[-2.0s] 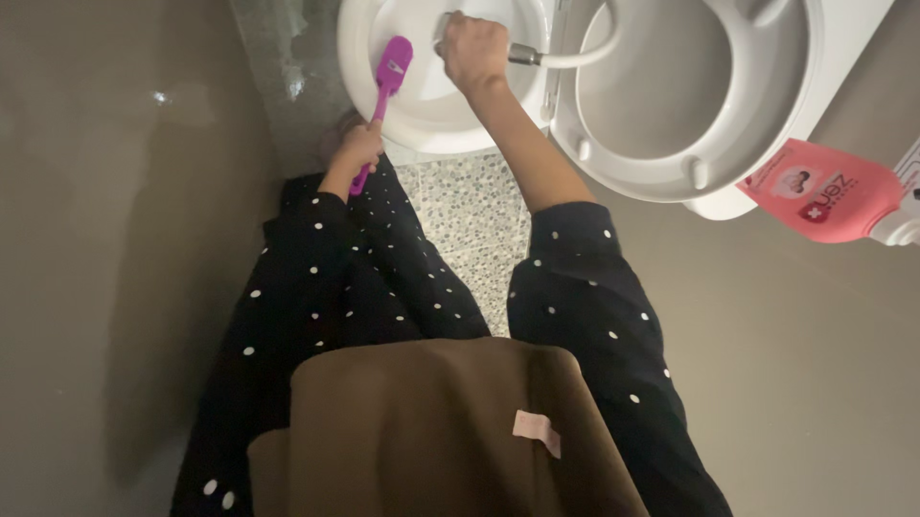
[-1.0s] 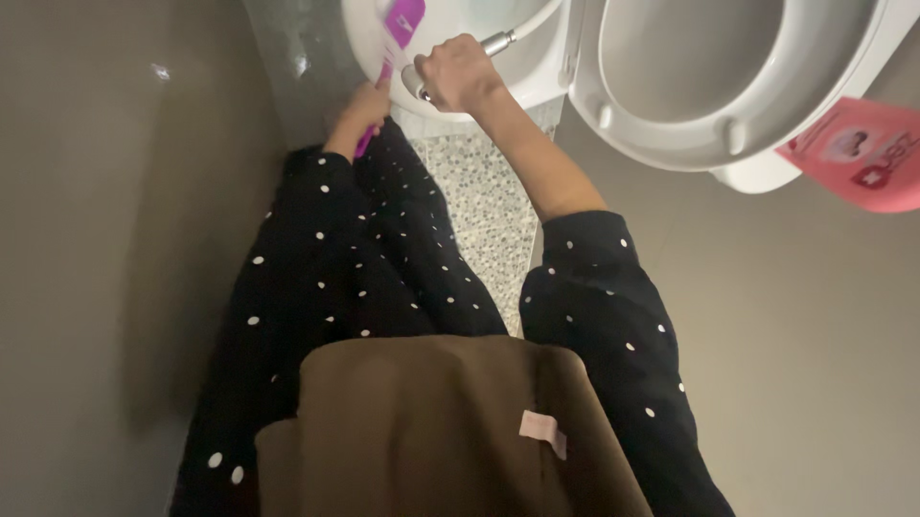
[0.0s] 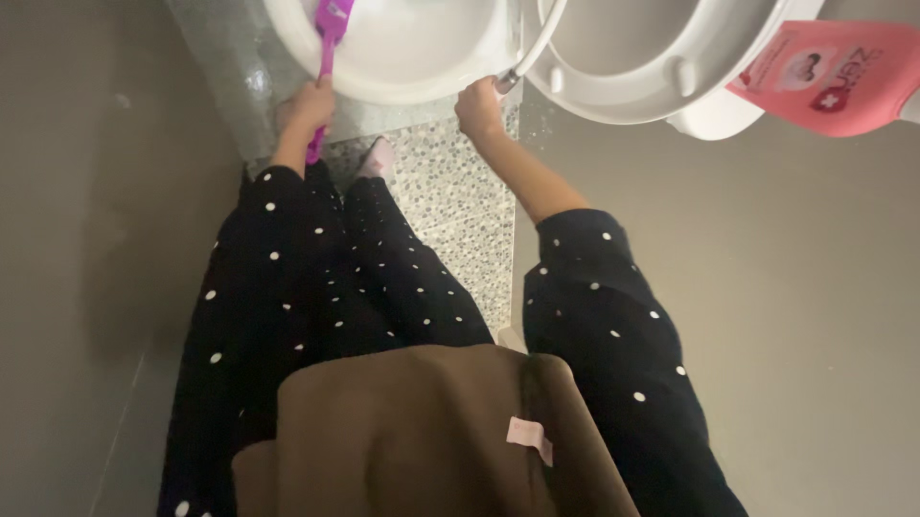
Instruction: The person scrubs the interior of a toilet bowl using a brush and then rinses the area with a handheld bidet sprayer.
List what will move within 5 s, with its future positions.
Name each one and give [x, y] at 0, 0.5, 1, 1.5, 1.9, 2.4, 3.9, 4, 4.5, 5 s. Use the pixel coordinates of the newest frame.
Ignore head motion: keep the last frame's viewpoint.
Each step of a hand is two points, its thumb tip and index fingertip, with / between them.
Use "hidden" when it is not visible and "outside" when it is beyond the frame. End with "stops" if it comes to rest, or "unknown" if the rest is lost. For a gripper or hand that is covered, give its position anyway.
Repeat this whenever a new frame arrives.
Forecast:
purple toilet brush: [326, 65] [335, 60] [337, 62] [338, 62] [343, 68] [349, 65] [346, 88] [346, 89] [339, 89] [337, 89]
white handheld bidet sprayer: [486, 95] [492, 86] [480, 47] [447, 8] [377, 36] [418, 72] [414, 68] [413, 67] [416, 68] [423, 75]
left hand: [328, 72]/[333, 102] [331, 78]/[335, 103] [335, 81]/[339, 110] [339, 80]/[342, 106] [345, 78]/[350, 103] [351, 85]/[343, 103] [340, 136]/[326, 125] [344, 137]/[326, 123] [327, 140]/[321, 131] [329, 134]/[323, 132]
right hand: [470, 116]/[479, 112] [476, 88]/[484, 89] [463, 45]/[471, 41] [420, 7]/outside [362, 53]/[366, 51] [402, 84]/[403, 82] [402, 77]/[403, 73] [402, 77]/[404, 74] [382, 122]/[403, 74] [393, 128]/[415, 76]

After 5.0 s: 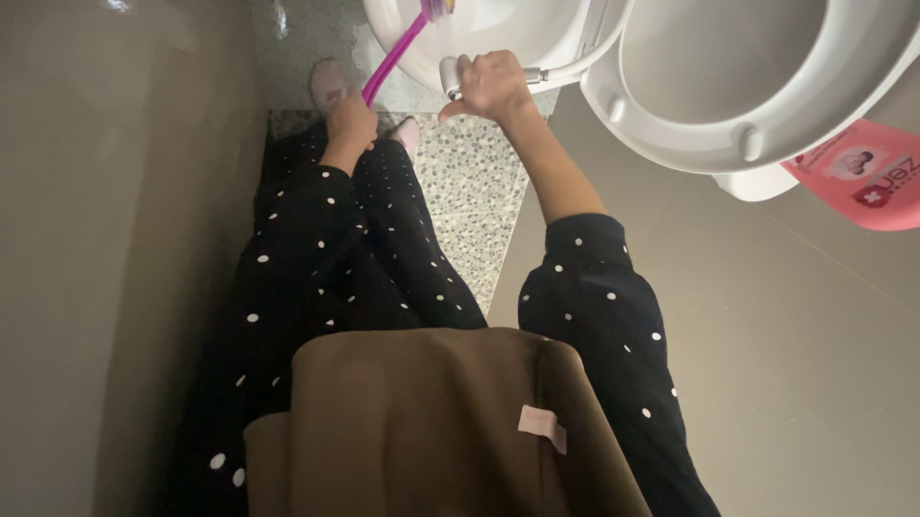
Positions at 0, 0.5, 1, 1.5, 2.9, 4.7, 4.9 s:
purple toilet brush: [390, 63] [384, 62] [378, 67] [380, 69] [368, 71] stops
left hand: [370, 107]/[363, 102] [359, 106]/[349, 95] [353, 113]/[342, 102] [360, 114]/[350, 104] [349, 113]/[345, 107] [348, 108]/[342, 102] [348, 107]/[341, 99]

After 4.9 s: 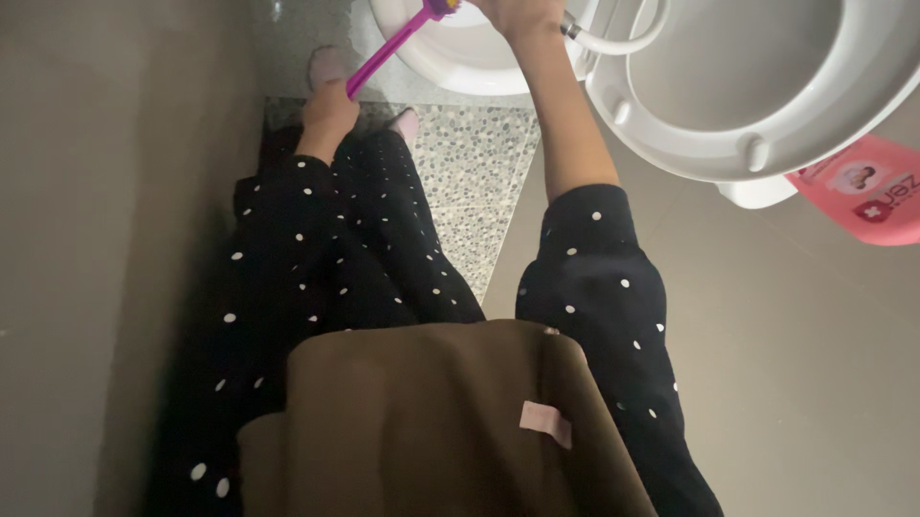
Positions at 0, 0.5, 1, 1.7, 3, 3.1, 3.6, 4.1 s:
white handheld bidet sprayer: hidden hidden [494, 16] [492, 126] [544, 74] [548, 75] [562, 72] [577, 67]

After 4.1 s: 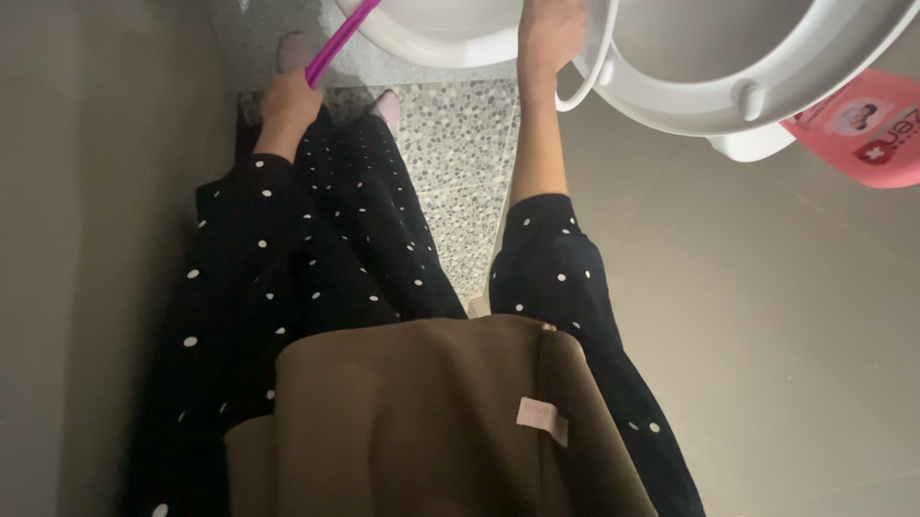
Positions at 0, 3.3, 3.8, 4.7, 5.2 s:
purple toilet brush: [335, 45] hidden [292, 18] outside outside
white handheld bidet sprayer: [552, 20] [508, 59] [539, 43] outside [651, 54]
right hand: outside/[549, 11] [457, 19]/[487, 40] [528, 12]/[530, 24] outside [701, 57]/[652, 42]

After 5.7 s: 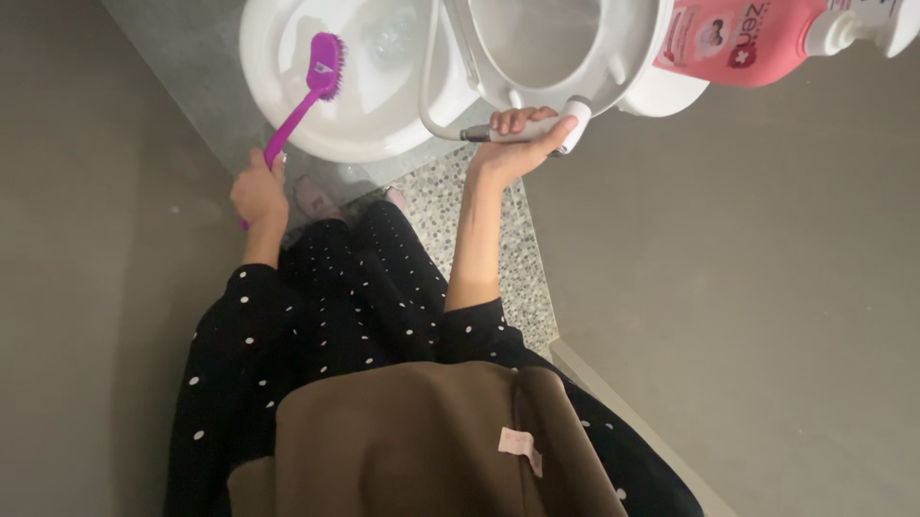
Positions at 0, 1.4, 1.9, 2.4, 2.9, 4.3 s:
white handheld bidet sprayer: [529, 131] [373, 194] [487, 177] [464, 162] [500, 171] [535, 147]
right hand: [576, 124]/[538, 121] [350, 216]/[364, 189] [533, 175]/[501, 174] [511, 161]/[481, 160] [545, 171]/[513, 169] [586, 151]/[546, 143]

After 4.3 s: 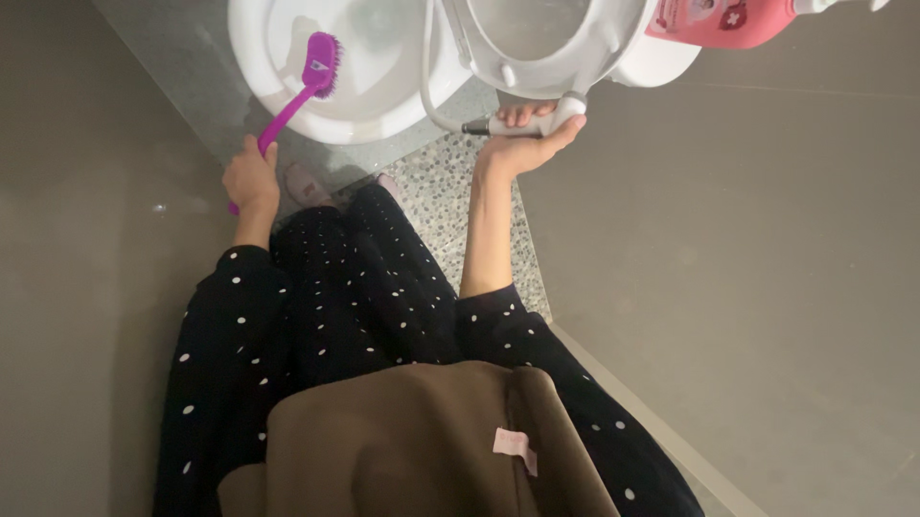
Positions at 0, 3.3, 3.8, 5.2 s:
white handheld bidet sprayer: [532, 125] hidden [548, 107] [498, 63]

